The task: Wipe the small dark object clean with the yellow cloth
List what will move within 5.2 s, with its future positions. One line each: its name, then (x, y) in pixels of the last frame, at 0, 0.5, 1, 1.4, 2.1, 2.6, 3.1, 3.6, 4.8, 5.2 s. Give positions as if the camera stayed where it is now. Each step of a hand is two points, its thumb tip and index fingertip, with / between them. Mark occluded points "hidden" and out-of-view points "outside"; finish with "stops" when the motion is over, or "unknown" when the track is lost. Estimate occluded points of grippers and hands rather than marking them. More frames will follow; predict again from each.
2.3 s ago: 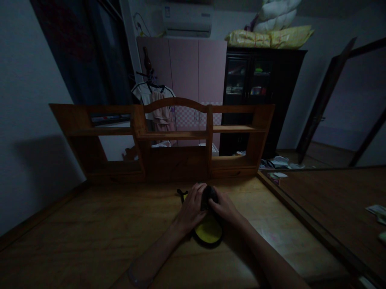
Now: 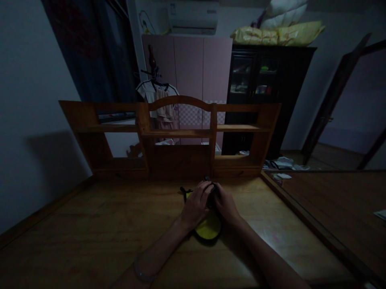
small dark glass cup: (210, 197) (210, 195) (211, 195) (209, 193) (208, 193) (211, 193) (210, 196) (208, 195) (206, 198) (203, 194)
left hand: (207, 204)/(214, 186) (203, 202)/(214, 186) (205, 201)/(217, 190) (204, 201)/(216, 189) (207, 202)/(216, 191) (208, 200)/(220, 193) (208, 203)/(216, 188) (209, 203)/(208, 184) (212, 205)/(205, 184) (213, 205)/(200, 181)
right hand: (214, 193)/(210, 185) (213, 195)/(210, 187) (209, 196)/(206, 190) (213, 193)/(209, 197) (209, 196)/(207, 185) (213, 195)/(210, 185) (216, 193)/(214, 192) (212, 193)/(209, 187) (217, 199)/(212, 193) (216, 196)/(212, 192)

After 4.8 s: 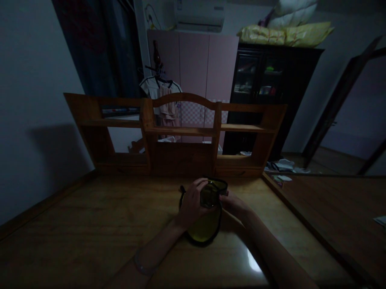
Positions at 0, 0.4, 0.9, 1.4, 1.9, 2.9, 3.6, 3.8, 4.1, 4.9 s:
yellow cloth with dark trim: (203, 218) (206, 219) (207, 220) (204, 222) (204, 223) (203, 223) (204, 218) (205, 216) (210, 209) (212, 210)
left hand: (215, 203)/(208, 182) (216, 204)/(203, 179) (215, 204)/(204, 179) (214, 208)/(213, 185) (213, 207)/(219, 190) (212, 205)/(217, 187) (209, 200)/(223, 193) (210, 201)/(224, 192) (209, 205)/(221, 188) (215, 207)/(210, 179)
right hand: (219, 198)/(214, 192) (218, 195)/(214, 191) (218, 194)/(213, 190) (212, 198)/(210, 193) (212, 196)/(209, 191) (214, 196)/(209, 190) (213, 196)/(211, 184) (215, 195)/(212, 183) (217, 192)/(213, 184) (219, 191)/(216, 186)

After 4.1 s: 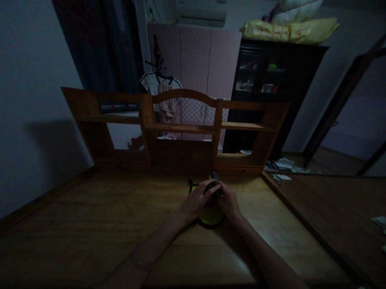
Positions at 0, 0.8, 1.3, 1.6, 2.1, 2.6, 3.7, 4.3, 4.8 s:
yellow cloth with dark trim: (209, 207) (211, 208) (212, 208) (211, 208) (211, 208) (211, 209) (207, 216) stops
left hand: (208, 203)/(220, 186) (214, 204)/(209, 177) (213, 204)/(208, 176) (214, 204)/(209, 176) (214, 204)/(210, 177) (214, 205)/(210, 178) (216, 202)/(208, 177) (215, 201)/(205, 175) (216, 204)/(207, 177)
right hand: (216, 190)/(212, 182) (218, 189)/(215, 184) (217, 191)/(214, 183) (217, 191)/(214, 182) (217, 191)/(214, 182) (217, 191)/(213, 182) (216, 183)/(206, 189) stops

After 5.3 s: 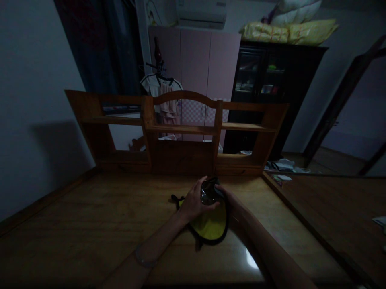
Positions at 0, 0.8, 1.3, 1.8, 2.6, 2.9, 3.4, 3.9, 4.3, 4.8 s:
left hand: (217, 204)/(208, 177) (220, 210)/(213, 181) (220, 209)/(213, 181) (219, 207)/(211, 180) (214, 205)/(212, 181) (212, 206)/(215, 182) (214, 204)/(213, 180) (218, 202)/(209, 177) (216, 202)/(211, 178) (219, 209)/(214, 181)
right hand: (215, 187)/(208, 188) (217, 189)/(212, 189) (219, 188)/(215, 188) (218, 188)/(212, 189) (214, 190)/(215, 183) (214, 192)/(211, 187) (214, 190)/(214, 180) (218, 183)/(215, 182) (213, 190)/(211, 179) (214, 193)/(209, 183)

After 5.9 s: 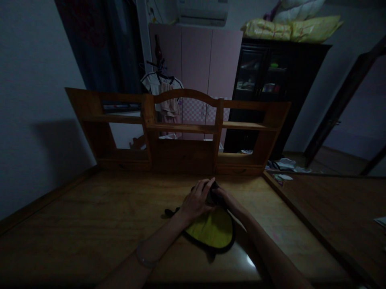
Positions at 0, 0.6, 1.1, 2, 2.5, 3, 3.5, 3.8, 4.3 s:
small dark glass cup: (212, 195) (203, 186) (209, 188) (210, 192) stops
yellow cloth with dark trim: (209, 225) (200, 218) (188, 205) (188, 205) (190, 205) (196, 207) (199, 206) (195, 202) (193, 200)
left hand: (216, 206)/(215, 179) (207, 192)/(201, 171) (213, 197)/(210, 175) (214, 201)/(215, 181) (214, 207)/(220, 185) (213, 204)/(218, 180) (210, 206)/(218, 182) (208, 201)/(219, 185) (207, 199)/(215, 183)
right hand: (214, 190)/(209, 187) (214, 202)/(209, 192) (210, 198)/(205, 192) (212, 190)/(210, 186) (211, 193)/(208, 185) (215, 190)/(212, 181) (217, 188)/(213, 184) (216, 193)/(215, 180) (213, 192)/(211, 183)

